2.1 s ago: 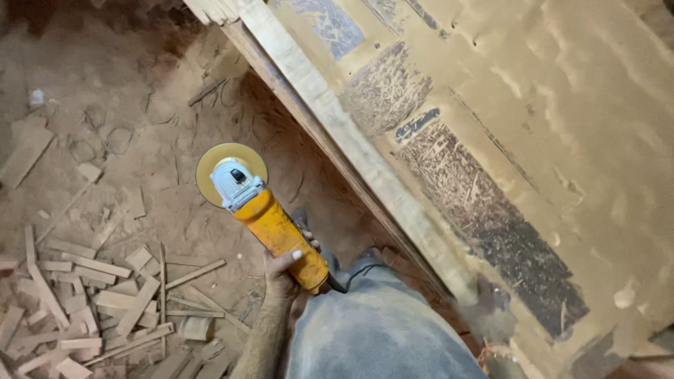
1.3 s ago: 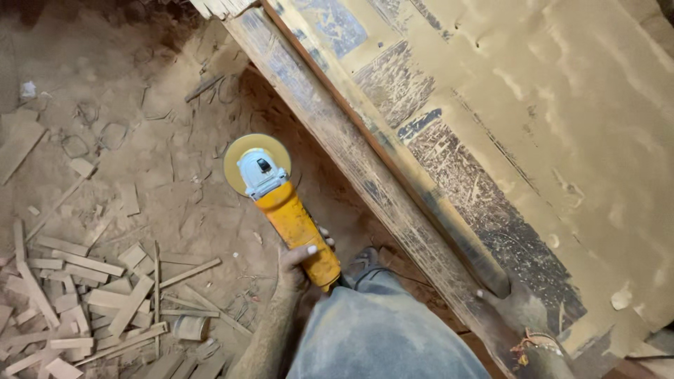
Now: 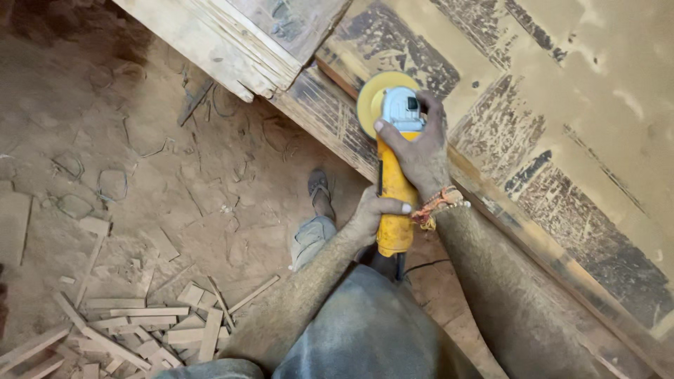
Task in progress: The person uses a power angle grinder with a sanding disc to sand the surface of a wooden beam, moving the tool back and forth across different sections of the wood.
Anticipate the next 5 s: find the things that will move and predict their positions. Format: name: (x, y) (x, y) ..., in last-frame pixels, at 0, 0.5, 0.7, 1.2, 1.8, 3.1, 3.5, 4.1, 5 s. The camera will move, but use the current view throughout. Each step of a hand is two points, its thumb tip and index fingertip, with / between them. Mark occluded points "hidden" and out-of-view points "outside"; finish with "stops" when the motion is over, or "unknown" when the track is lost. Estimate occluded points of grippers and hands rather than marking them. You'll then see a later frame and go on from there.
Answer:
yellow angle grinder with sanding disc: (395, 163) (347, 131) (368, 149) (423, 213) (488, 295) (479, 257) (395, 181) (390, 189) (475, 274)
left hand: (404, 209)/(410, 192) (364, 171)/(375, 152) (380, 189)/(389, 167) (427, 258)/(436, 242) (479, 335)/(483, 326) (475, 292)/(476, 288) (401, 216)/(407, 212) (390, 220)/(397, 220) (463, 298)/(464, 298)
right hand: (380, 128)/(420, 93) (322, 94)/(359, 56) (343, 113)/(383, 77) (412, 185)/(451, 154) (494, 271)/(523, 255) (492, 222)/(518, 204) (387, 143)/(412, 112) (380, 146)/(412, 115) (494, 238)/(523, 224)

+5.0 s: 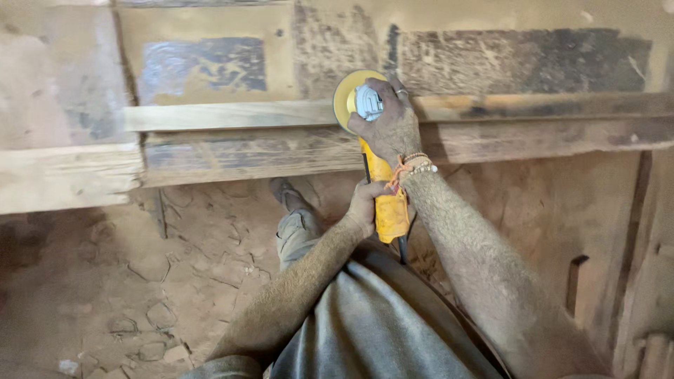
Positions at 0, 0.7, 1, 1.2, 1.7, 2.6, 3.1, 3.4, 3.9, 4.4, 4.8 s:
yellow angle grinder with sanding disc: (377, 158) (493, 165) (477, 170) (431, 182) (391, 170) (590, 179) (546, 195) (463, 191) (549, 184) (563, 185) (588, 183)
left hand: (390, 186)/(399, 184) (502, 197)/(504, 201) (486, 203)/(489, 206) (440, 215)/(446, 208) (405, 201)/(416, 192) (598, 213)/(598, 212) (560, 236)/(561, 232) (478, 228)/(482, 212) (560, 222)/(561, 209) (573, 224)/(577, 215) (599, 224)/(599, 213)
right hand: (354, 116)/(371, 80) (490, 120)/(513, 92) (471, 130)/(499, 103) (416, 147)/(447, 114) (370, 144)/(396, 103) (595, 144)/(621, 115) (540, 170)/(571, 133) (448, 175)/(473, 126) (537, 159)/(570, 120) (559, 161)/(589, 122) (587, 158)/(612, 122)

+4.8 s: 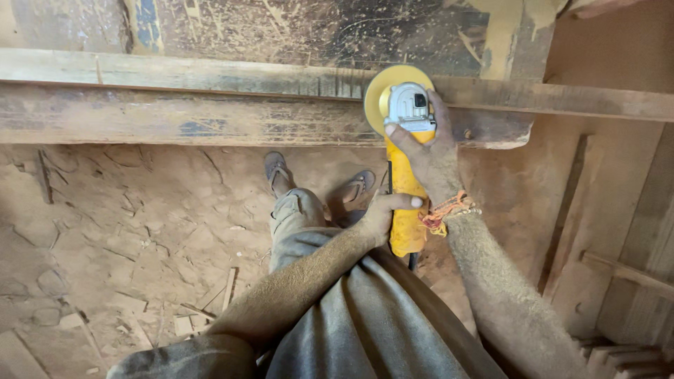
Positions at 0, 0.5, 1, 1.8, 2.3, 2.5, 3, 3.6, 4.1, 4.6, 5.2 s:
yellow angle grinder with sanding disc: (405, 160) (443, 152) (446, 138) (279, 133) (339, 147) (362, 148) (395, 148) (419, 145) (434, 144) (464, 139) (470, 136)
left hand: (415, 203)/(424, 193) (451, 194)/(455, 187) (457, 177)/(462, 178) (300, 172)/(318, 168) (356, 184)/(369, 179) (377, 187)/(388, 180) (407, 189)/(415, 179) (430, 186)/(439, 181) (446, 185)/(455, 185) (474, 178)/(481, 173) (483, 175)/(485, 171)
right hand: (392, 131)/(429, 95) (435, 118)/(472, 84) (433, 91)/(454, 56) (238, 98)/(249, 49) (306, 109)/(320, 67) (336, 111)/(352, 70) (374, 112)/(391, 71) (400, 106)/(417, 67) (416, 103)/(435, 64) (452, 95)/(471, 59) (459, 87)/(493, 53)

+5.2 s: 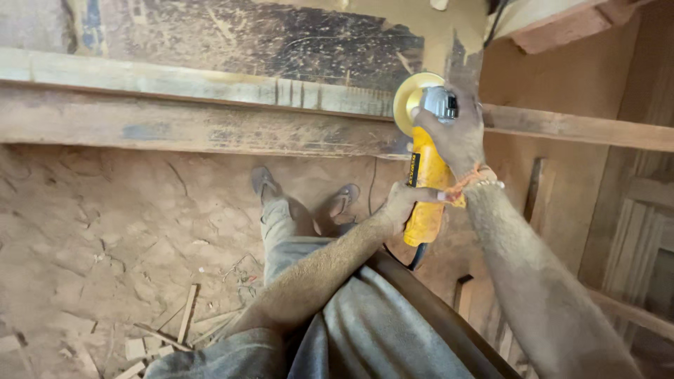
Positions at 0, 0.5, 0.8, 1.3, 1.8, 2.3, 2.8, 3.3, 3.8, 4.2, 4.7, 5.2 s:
yellow angle grinder with sanding disc: (428, 159) (308, 169) (197, 148) (271, 159) (325, 168) (376, 176) (418, 177) (445, 170) (347, 165) (219, 168) (325, 173) (421, 181)
left hand: (439, 195)/(441, 192) (326, 205)/(335, 192) (221, 181)/(248, 163) (295, 195)/(310, 183) (343, 206)/(355, 193) (389, 213)/(402, 202) (431, 216)/(436, 208) (453, 208)/(460, 202) (363, 202)/(372, 188) (250, 200)/(257, 184) (339, 211)/(347, 198) (425, 218)/(429, 215)
right hand: (417, 114)/(447, 86) (280, 143)/(312, 101) (145, 121)/(192, 67) (228, 135)/(270, 85) (290, 143)/(330, 97) (352, 147)/(388, 108) (406, 147)/(435, 117) (441, 130)/(472, 102) (322, 133)/(337, 95) (174, 139)/(182, 94) (302, 135)/(323, 99) (414, 143)/(436, 117)

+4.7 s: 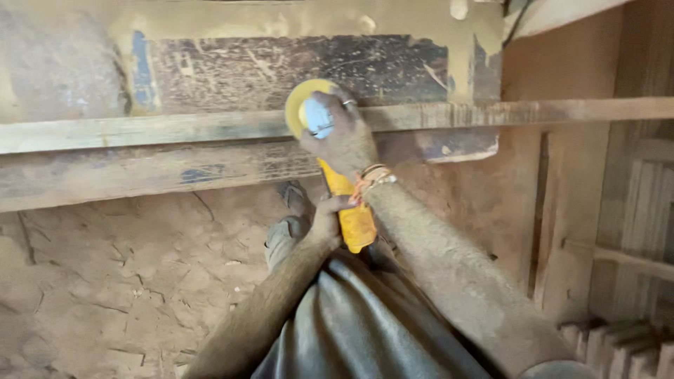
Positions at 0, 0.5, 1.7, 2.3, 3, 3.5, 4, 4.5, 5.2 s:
yellow angle grinder with sanding disc: (333, 165) (433, 159) (253, 169) (100, 187) (281, 167) (367, 168) (414, 174) (441, 179) (487, 184)
left hand: (354, 202)/(360, 188) (444, 196)/(448, 193) (279, 200)/(289, 183) (144, 205)/(166, 191) (302, 198)/(313, 189) (381, 203)/(388, 195) (425, 207)/(434, 206) (448, 213)/(455, 213) (494, 218)/(494, 212)
right hand: (304, 131)/(318, 91) (419, 120)/(437, 90) (215, 141)/(214, 103) (34, 178)/(3, 133) (246, 133)/(254, 96) (345, 134)/(357, 101) (398, 139)/(411, 107) (428, 144)/(442, 111) (478, 148)/(492, 119)

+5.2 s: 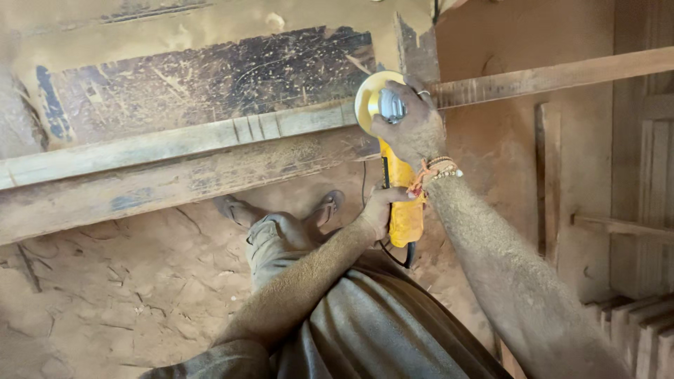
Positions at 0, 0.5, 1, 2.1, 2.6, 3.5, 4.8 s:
yellow angle grinder with sanding disc: (397, 158) (438, 155) (366, 152) (390, 162) (481, 158) (501, 199) (376, 314)
left hand: (410, 195)/(416, 189) (451, 192)/(456, 188) (387, 189)/(394, 181) (404, 198)/(409, 193) (494, 194)/(498, 189) (476, 263)/(473, 216) (116, 177)/(114, 145)
right hand: (377, 119)/(391, 85) (426, 110)/(442, 80) (338, 114)/(349, 77) (372, 122)/(389, 84) (468, 119)/(485, 87) (486, 214)/(479, 204) (365, 318)/(369, 298)

